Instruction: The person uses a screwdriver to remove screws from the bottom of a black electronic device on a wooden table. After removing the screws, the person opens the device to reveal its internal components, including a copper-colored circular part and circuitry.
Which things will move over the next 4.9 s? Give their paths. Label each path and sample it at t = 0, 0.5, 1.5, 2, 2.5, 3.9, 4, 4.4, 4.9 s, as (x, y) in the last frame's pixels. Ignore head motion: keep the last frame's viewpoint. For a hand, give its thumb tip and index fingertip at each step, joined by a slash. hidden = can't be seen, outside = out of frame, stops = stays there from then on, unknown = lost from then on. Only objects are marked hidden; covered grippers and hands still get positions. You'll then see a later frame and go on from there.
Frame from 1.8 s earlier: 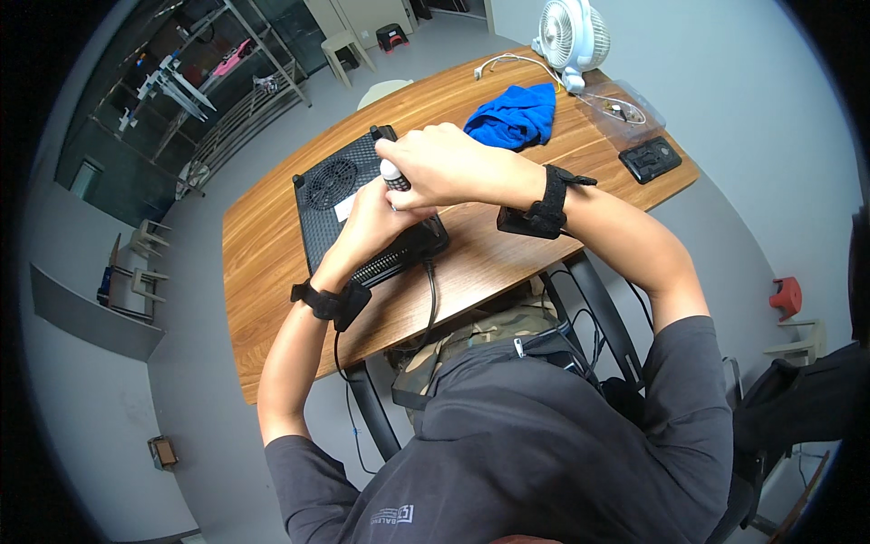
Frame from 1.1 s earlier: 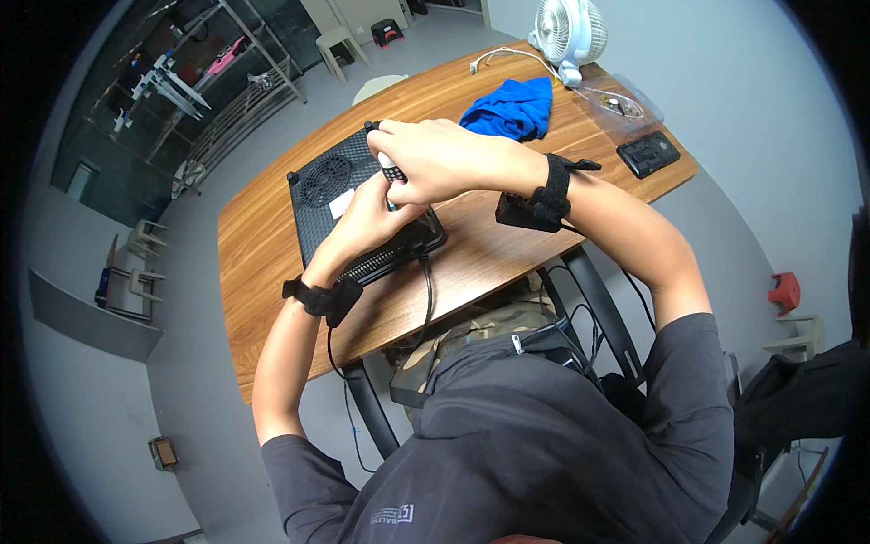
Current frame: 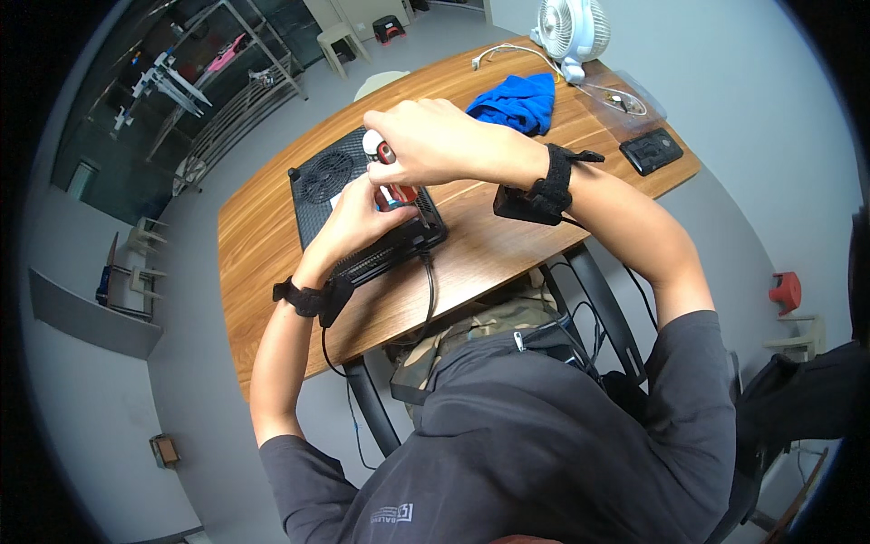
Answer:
red and black screwdriver with white cap: (386, 158) (310, 175) (313, 178) (324, 173) (325, 167) (355, 71) (356, 76) stops
left hand: (411, 212)/(405, 197) (361, 241)/(358, 235) (297, 311)/(291, 307) (296, 310)/(292, 309) (293, 319)/(288, 313) (374, 95)/(376, 90) (373, 100)/(377, 95) (371, 109)/(376, 103) (374, 107)/(368, 106)
right hand: (378, 170)/(390, 138) (295, 182)/(306, 148) (295, 177)/(305, 146) (304, 172)/(313, 141) (306, 166)/(315, 136) (344, 76)/(356, 61) (346, 82)/(357, 67) (349, 86)/(357, 73) (346, 86)/(354, 75)

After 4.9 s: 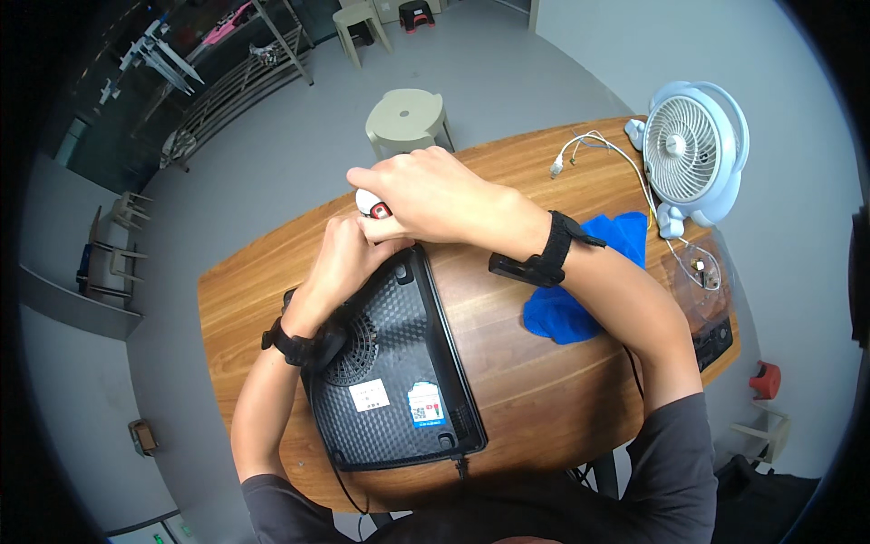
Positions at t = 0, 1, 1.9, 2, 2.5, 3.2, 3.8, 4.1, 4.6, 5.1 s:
red and black screwdriver with white cap: (378, 211) (357, 216) (358, 209) (363, 222) (370, 218) (367, 213) (363, 219) (366, 216) stops
left hand: (404, 241)/(395, 229) (405, 245)/(393, 225) (397, 234)/(383, 214) (399, 232)/(381, 213) (400, 230)/(382, 208) (397, 235)/(383, 218) (394, 237)/(380, 214) (392, 239)/(378, 218) (395, 235)/(379, 218) (386, 239)/(371, 229)
right hand: (364, 222)/(378, 189) (348, 230)/(363, 203) (360, 220)/(365, 198) (357, 226)/(362, 202) (358, 227)/(362, 196) (367, 227)/(371, 188) (367, 232)/(373, 196) (372, 223)/(375, 187) (373, 223)/(377, 188) (361, 226)/(371, 189)

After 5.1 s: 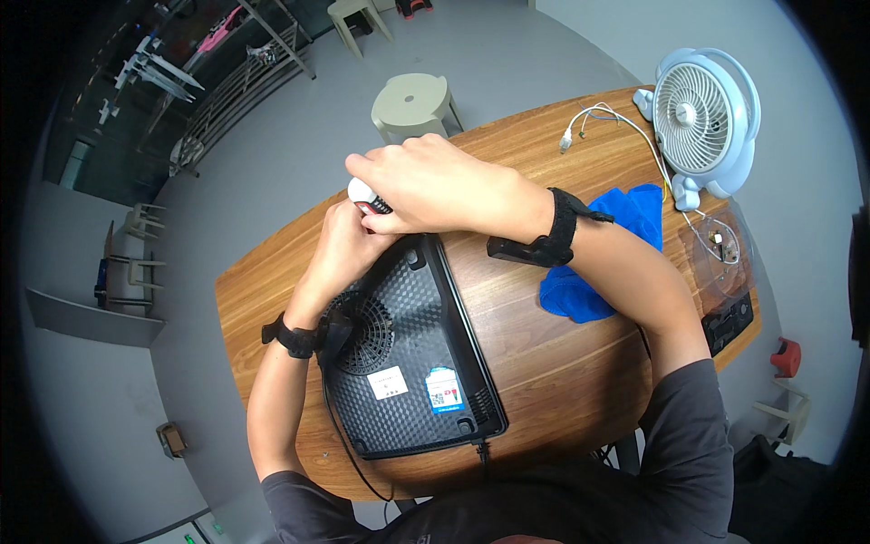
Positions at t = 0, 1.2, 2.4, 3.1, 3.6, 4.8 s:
red and black screwdriver with white cap: (374, 203) (369, 206) (342, 201) (234, 339) (247, 369) (233, 278)
left hand: (395, 226)/(380, 217) (401, 223)/(383, 205) (387, 253)/(377, 235) (307, 357)/(302, 351) (326, 441)/(317, 436) (280, 299)/(277, 284)
right hand: (367, 215)/(374, 177) (373, 217)/(374, 180) (339, 224)/(348, 174) (226, 356)/(221, 312) (242, 383)/(237, 346) (226, 288)/(216, 255)

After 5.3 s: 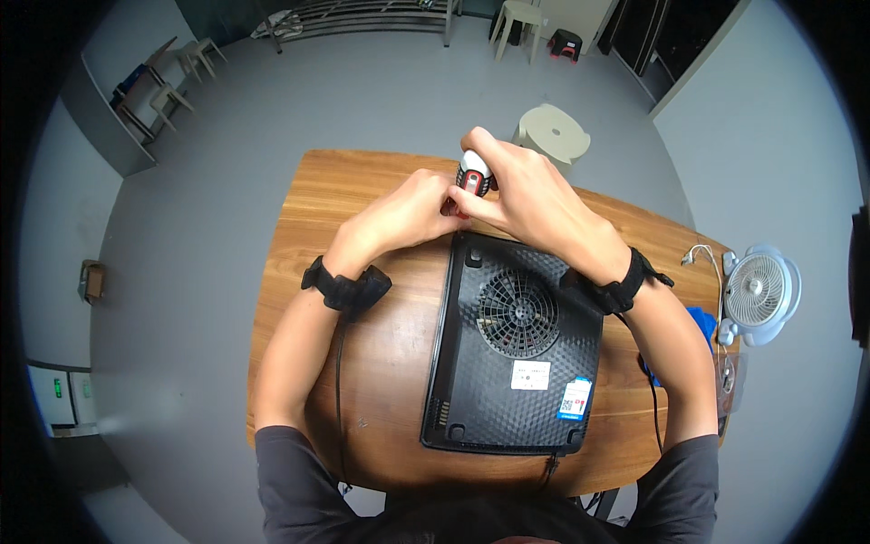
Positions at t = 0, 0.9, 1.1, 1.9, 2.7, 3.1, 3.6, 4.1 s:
red and black screwdriver with white cap: (472, 182) (473, 188) (476, 193) (491, 183) (492, 183) (487, 195) stops
left hand: (463, 222)/(454, 211) (463, 224)/(457, 216) (467, 225)/(459, 217) (482, 217)/(479, 201) (484, 212)/(476, 193) (485, 223)/(475, 206) (484, 222)/(476, 201) (482, 230)/(481, 208)
right hand: (457, 193)/(475, 156) (463, 197)/(482, 167) (464, 202)/(487, 174) (477, 196)/(500, 173) (471, 188)/(497, 171) (478, 195)/(492, 178) (476, 199)/(489, 175) (476, 208)/(486, 178)

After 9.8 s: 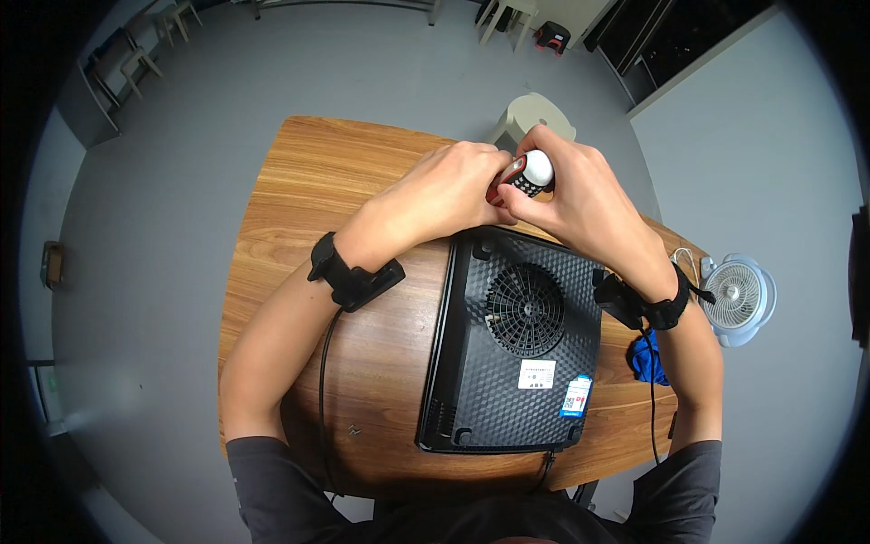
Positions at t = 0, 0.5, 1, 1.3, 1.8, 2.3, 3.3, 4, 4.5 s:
red and black screwdriver with white cap: (523, 177) (520, 172) (516, 170) (530, 161) (544, 177) (544, 195) (563, 206) (652, 338) (686, 324)
left hand: (508, 211)/(491, 185) (497, 205)/(486, 186) (506, 200)/(489, 183) (467, 199)/(470, 187) (462, 215)/(457, 214) (459, 220)/(455, 218) (383, 278)/(375, 279) (324, 382)/(317, 371) (310, 369)/(301, 358)
right hand: (508, 189)/(530, 165) (516, 186)/(538, 161) (517, 193)/(534, 161) (527, 175)/(547, 148) (542, 187)/(566, 167) (544, 208)/(565, 180) (560, 219)/(584, 190) (648, 349)/(672, 326) (690, 323)/(696, 313)

